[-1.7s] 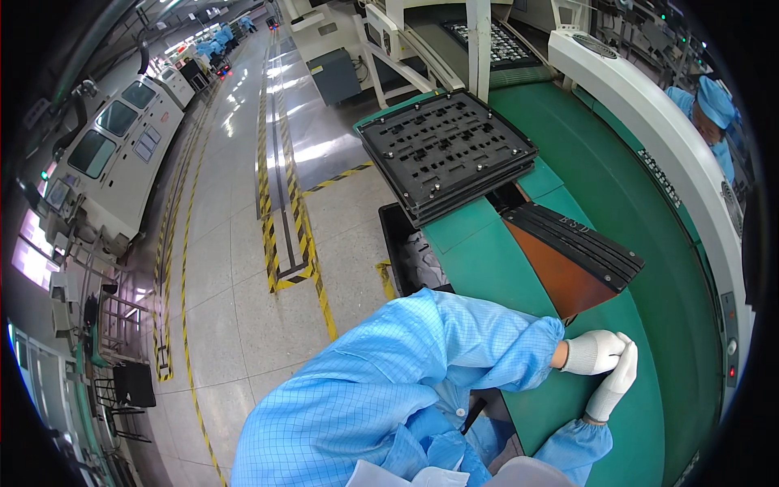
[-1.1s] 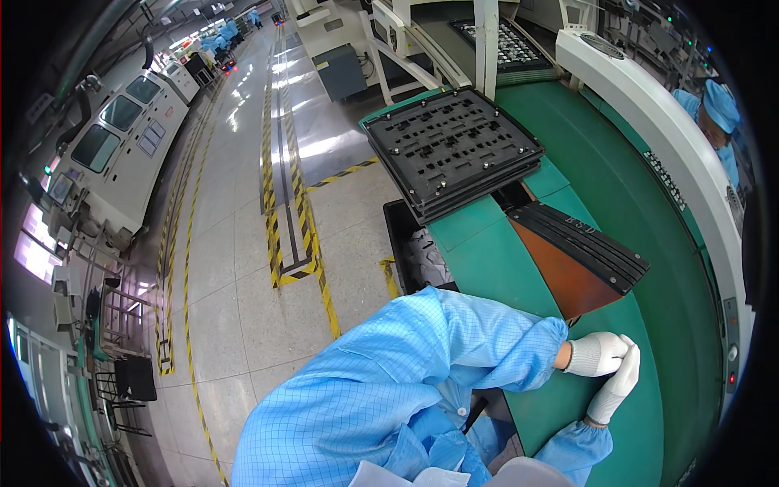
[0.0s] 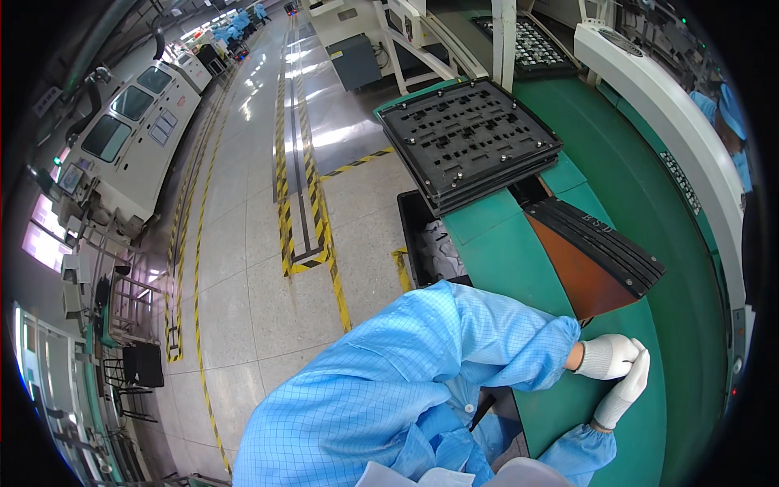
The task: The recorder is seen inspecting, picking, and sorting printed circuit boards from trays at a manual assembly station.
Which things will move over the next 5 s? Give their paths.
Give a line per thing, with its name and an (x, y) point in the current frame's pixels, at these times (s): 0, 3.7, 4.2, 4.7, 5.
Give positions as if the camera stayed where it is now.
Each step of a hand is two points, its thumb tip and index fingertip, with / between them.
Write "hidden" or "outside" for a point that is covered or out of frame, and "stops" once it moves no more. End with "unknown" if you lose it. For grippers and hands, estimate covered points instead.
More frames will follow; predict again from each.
right hand: (645, 355)/(632, 343) (627, 341)/(625, 333) (626, 341)/(623, 332) (627, 345)/(622, 334) (621, 350)/(614, 343)

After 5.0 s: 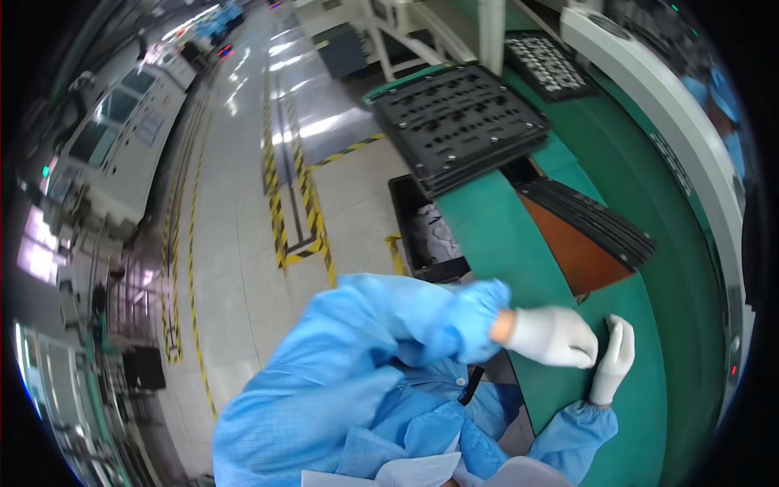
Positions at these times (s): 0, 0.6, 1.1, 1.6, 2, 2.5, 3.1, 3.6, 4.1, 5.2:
black carrier tray: (548, 66) (548, 66) (544, 74) (553, 74) (585, 96) (470, 102) (459, 117) (460, 118) (465, 124) (465, 124)
printed circuit board panel: (548, 65) (548, 65) (546, 71) (555, 71) (587, 89) (476, 94) (460, 110) (461, 111) (467, 119) (467, 119)
left hand: (587, 362)/(586, 361) (541, 66)/(538, 74) (532, 111)/(527, 114) (544, 107)/(541, 101) (543, 52)/(549, 55) (393, 62)/(404, 63) (408, 77)/(401, 76) (415, 75)/(405, 76) (385, 56)/(383, 56) (394, 79)/(389, 73)
right hand: (619, 328)/(611, 322) (614, 330)/(608, 327) (611, 333)/(606, 329) (611, 330)/(607, 328) (614, 327)/(607, 326) (618, 322)/(609, 322) (620, 324)/(610, 323) (621, 325)/(612, 324) (613, 322)/(607, 319) (459, 164)/(473, 147)

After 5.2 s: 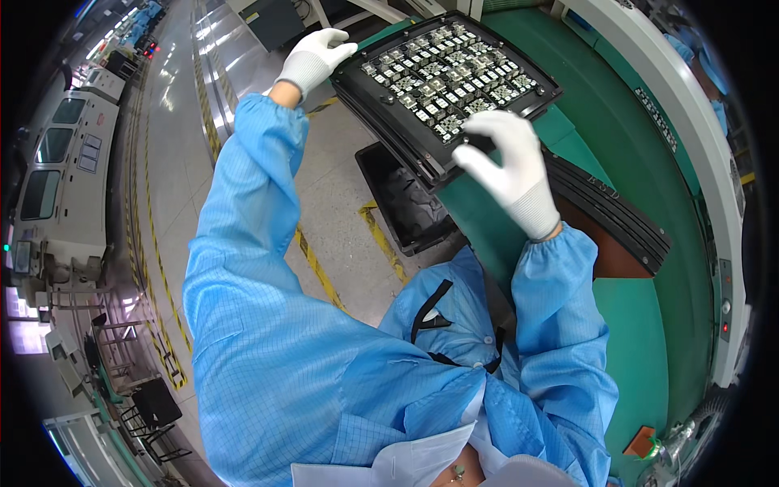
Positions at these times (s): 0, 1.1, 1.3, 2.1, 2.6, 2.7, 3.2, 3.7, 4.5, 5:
left hand: (357, 47)/(348, 39) (400, 38)/(396, 27) (398, 38)/(398, 28) (439, 23)/(439, 10) (458, 21)/(460, 12) (476, 31)/(481, 22) (479, 38)/(486, 29) (486, 38)/(487, 31) (454, 56)/(443, 50) (455, 65)/(444, 53)
right hand: (465, 154)/(478, 131) (549, 99)/(545, 86) (537, 96)/(539, 88) (510, 155)/(530, 144) (444, 221)/(458, 214) (444, 224)/(458, 215) (442, 223)/(457, 214) (445, 221)/(459, 212) stops

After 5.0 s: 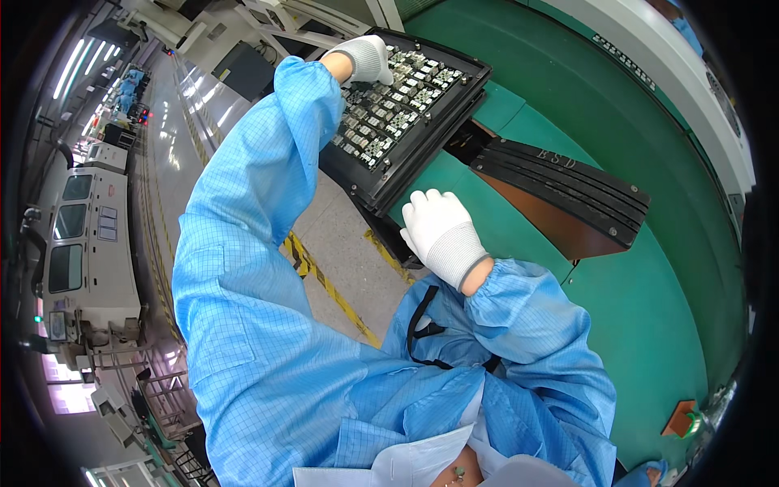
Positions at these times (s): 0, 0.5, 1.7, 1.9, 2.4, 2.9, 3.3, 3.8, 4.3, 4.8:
printed circuit board panel: (386, 102) (384, 101) (514, 76) (558, 96) (556, 100) (585, 110) (604, 114) (605, 120) (596, 119) (603, 115)
left hand: (387, 81)/(376, 72) (388, 79)/(375, 70) (410, 56)/(412, 28) (443, 205)/(457, 184) (512, 272)/(517, 265) (507, 265)/(513, 261) (518, 244)/(524, 233) (538, 146)/(542, 162) (528, 134)/(538, 152) (511, 214)/(515, 217)
right hand: (410, 231)/(419, 220) (407, 231)/(419, 221) (607, 15)/outside (631, 66)/(618, 40) (628, 93)/(624, 83) (639, 94)/(636, 90) (679, 127)/(665, 115) (691, 137)/(672, 119) (692, 146)/(676, 126) (679, 106)/(667, 72)

